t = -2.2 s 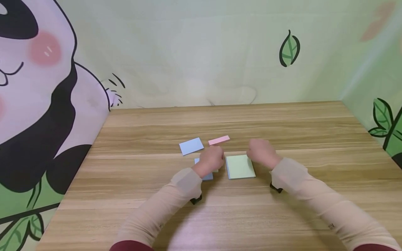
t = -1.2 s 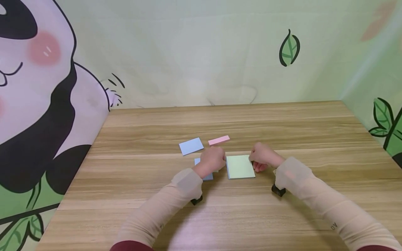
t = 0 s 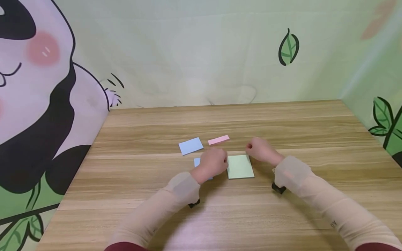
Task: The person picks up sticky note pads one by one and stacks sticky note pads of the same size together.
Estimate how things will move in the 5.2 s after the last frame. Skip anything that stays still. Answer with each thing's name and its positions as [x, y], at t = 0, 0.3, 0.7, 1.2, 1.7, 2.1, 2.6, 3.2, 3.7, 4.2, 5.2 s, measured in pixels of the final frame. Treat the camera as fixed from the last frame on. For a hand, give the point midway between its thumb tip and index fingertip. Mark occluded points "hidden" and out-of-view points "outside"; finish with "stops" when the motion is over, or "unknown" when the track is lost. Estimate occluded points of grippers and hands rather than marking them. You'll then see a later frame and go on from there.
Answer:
left hand: [219, 161] [224, 170] [228, 174] [226, 172] [225, 172] [225, 172] [225, 172] [223, 173] stops
right hand: [244, 149] [234, 150] [229, 153] [226, 154] [227, 155] [228, 154] [229, 154] [231, 152] [233, 154] stops

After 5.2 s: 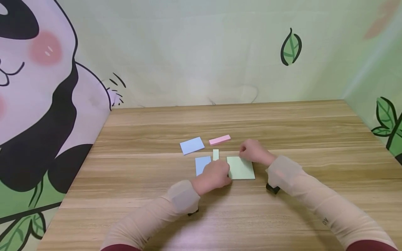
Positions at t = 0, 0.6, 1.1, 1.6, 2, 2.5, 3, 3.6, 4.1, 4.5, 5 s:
left hand: [221, 174] [221, 168] [222, 167] [238, 172] [243, 174] [245, 173] [245, 174] [244, 174] [228, 174] [223, 175] [219, 173]
right hand: [236, 153] [243, 150] [242, 147] [236, 149] [236, 151] [236, 152] [236, 153] [237, 154] [241, 152] [245, 153] [247, 159]

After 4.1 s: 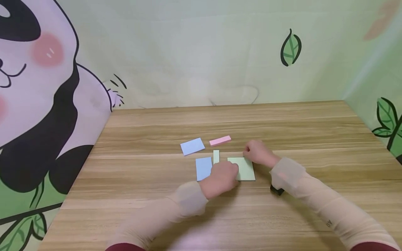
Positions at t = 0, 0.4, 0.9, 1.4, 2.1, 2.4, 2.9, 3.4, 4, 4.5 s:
green-topped square sticky note stack: [241, 169] [241, 169] [240, 169] [240, 169] [240, 169] [241, 169] [245, 167] [249, 166] stops
left hand: [229, 175] [224, 175] [219, 174] [220, 173] [220, 174] [221, 174] [224, 173] [228, 173] [229, 173] [226, 175]
right hand: [242, 152] [246, 153] [247, 160] [248, 166] [248, 167] [248, 167] [252, 165] [255, 164] stops

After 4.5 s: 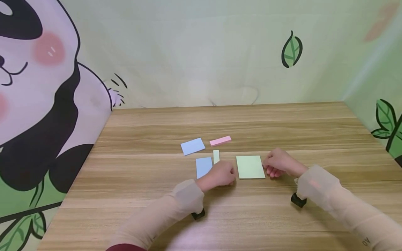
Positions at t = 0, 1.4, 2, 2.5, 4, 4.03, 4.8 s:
left hand: [226, 175] [217, 175] [207, 171] [199, 169] [193, 165] stops
right hand: [258, 164] [232, 162] [217, 167] [210, 172] [211, 172] [211, 172] [212, 166]

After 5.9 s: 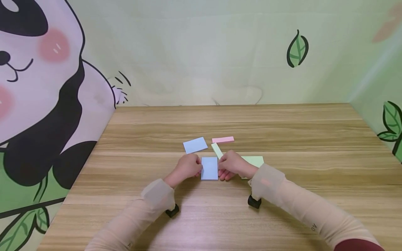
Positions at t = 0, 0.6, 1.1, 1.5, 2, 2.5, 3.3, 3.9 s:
left hand: [198, 164] [198, 165] [198, 167] [198, 168] [196, 162] [194, 150] [188, 142] [188, 145]
right hand: [214, 166] [214, 167] [214, 168] [214, 168] [211, 161] [207, 152] [202, 146] [200, 145]

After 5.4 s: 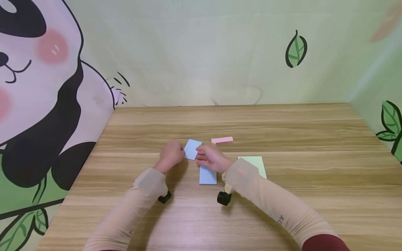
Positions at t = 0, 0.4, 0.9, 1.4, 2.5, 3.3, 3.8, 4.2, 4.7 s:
blue rectangular sticky note pad: [192, 149] [190, 152] [188, 156] [188, 157] [187, 159] [186, 164] [186, 167] [187, 169] [187, 171]
left hand: [181, 153] [178, 154] [177, 157] [179, 157] [178, 157] [178, 162] [178, 165] [178, 167] [178, 169]
right hand: [194, 147] [192, 150] [192, 154] [192, 157] [195, 163] [195, 168] [195, 170] [195, 172] [195, 173]

